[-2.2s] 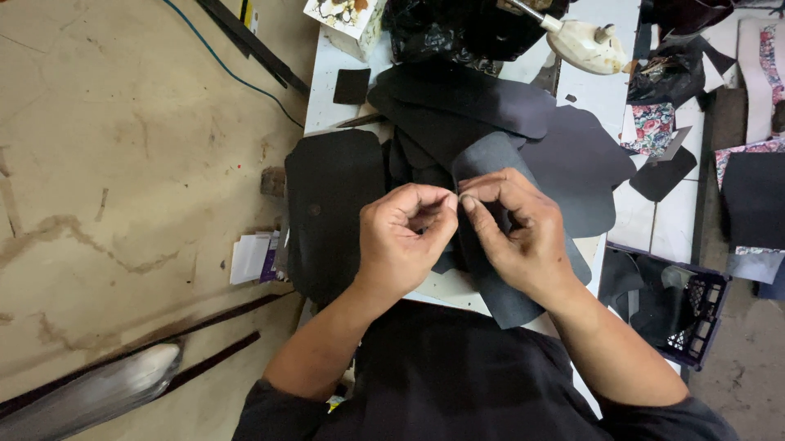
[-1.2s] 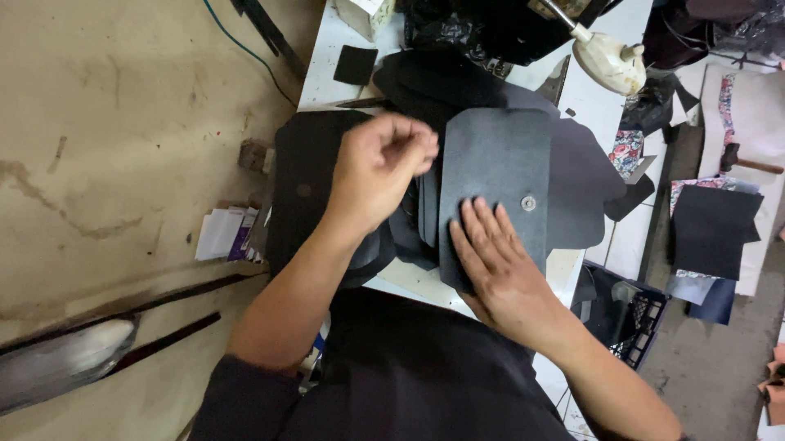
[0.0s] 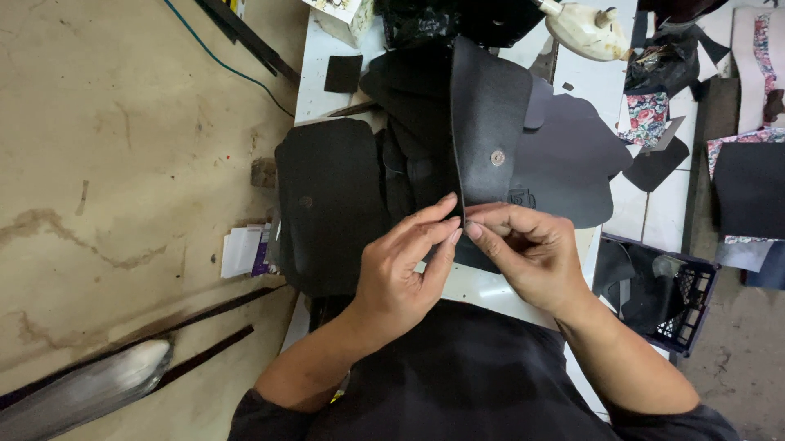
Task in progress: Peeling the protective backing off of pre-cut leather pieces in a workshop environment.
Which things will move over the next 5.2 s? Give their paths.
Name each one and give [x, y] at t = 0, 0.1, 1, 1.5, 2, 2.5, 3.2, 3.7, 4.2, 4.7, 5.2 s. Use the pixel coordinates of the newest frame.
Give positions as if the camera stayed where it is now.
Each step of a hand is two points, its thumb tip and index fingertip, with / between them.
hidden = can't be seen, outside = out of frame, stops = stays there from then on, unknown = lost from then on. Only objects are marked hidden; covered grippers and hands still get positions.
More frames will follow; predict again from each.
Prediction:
black two-layer leather flap with metal snap: [486, 137] [486, 138] [495, 137] [495, 136] [488, 137] [474, 144] [464, 144] [474, 140] [468, 139] [463, 140] [473, 146]
left hand: [456, 235]/[464, 222] [456, 234]/[464, 222] [440, 223]/[441, 219] [438, 223]/[441, 217] [440, 225]/[447, 220] [442, 216]/[437, 228] [466, 227]/[459, 237] [494, 221]/[489, 238] [507, 224]/[502, 246] [499, 229]/[484, 243] [497, 232]/[485, 244]
right hand: [466, 230]/[464, 223] [464, 231]/[463, 227] [456, 222]/[450, 221] [453, 220]/[452, 224] [451, 219]/[454, 206] [449, 223]/[444, 222] [457, 232]/[464, 204] [494, 210]/[489, 219] [522, 190]/[521, 207] [495, 211]/[493, 221] [511, 223]/[498, 231]

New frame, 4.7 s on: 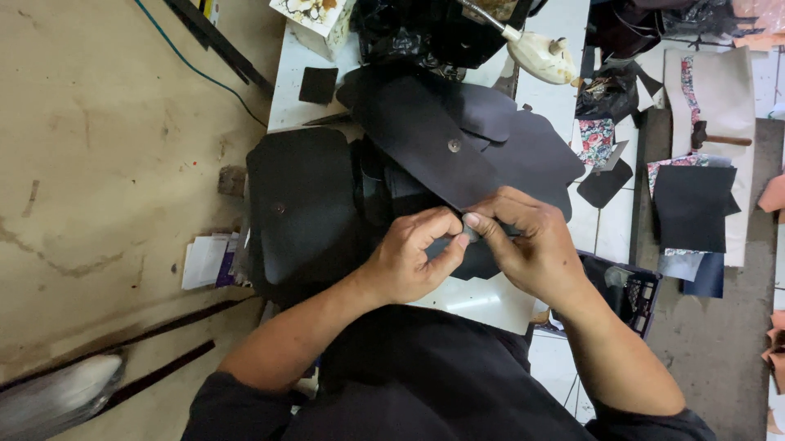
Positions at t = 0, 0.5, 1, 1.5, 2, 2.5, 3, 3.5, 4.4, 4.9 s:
black two-layer leather flap with metal snap: [435, 149] [445, 156] [486, 151] [468, 149] [470, 154] [518, 161] [496, 165] [465, 157] [484, 150] [478, 202]
left hand: [468, 234]/[455, 247] [466, 236]/[456, 248] [469, 234]/[457, 249] [461, 216]/[447, 232] [478, 241]/[460, 250] [462, 232]/[457, 247] [468, 217]/[450, 224] [455, 217]/[452, 232] [443, 192]/[459, 166] [427, 207]/[440, 179]
right hand: [465, 216]/[463, 225] [479, 227]/[468, 235] [478, 227]/[479, 222] [487, 217]/[472, 217] [484, 226]/[475, 226] [488, 216]/[489, 214] [481, 219]/[477, 213] [508, 209]/[504, 203] [471, 223]/[472, 177] [518, 162]/[512, 164]

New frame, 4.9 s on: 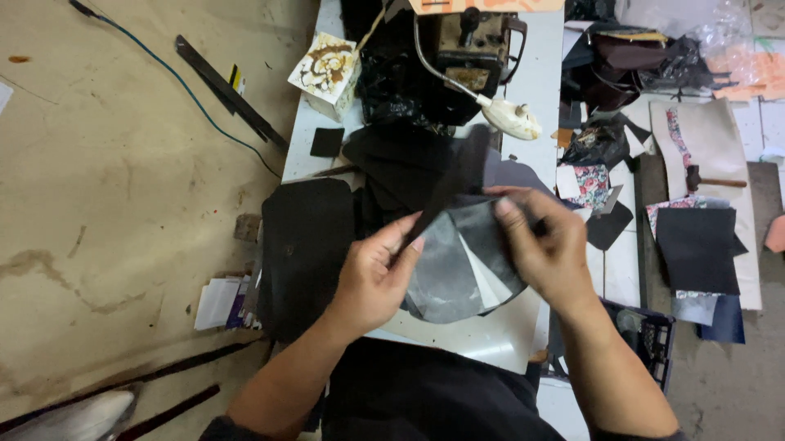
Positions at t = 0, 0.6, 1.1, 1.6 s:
black two-layer leather flap with metal snap: [464, 239] [466, 274] [467, 267] [459, 259]
left hand: [419, 244]/[431, 219] [426, 230]/[432, 226] [442, 251]/[446, 222] [412, 219]/[410, 240]
right hand: [495, 204]/[491, 206] [473, 231]/[476, 246] [465, 213]/[466, 208] [500, 195]/[481, 199]

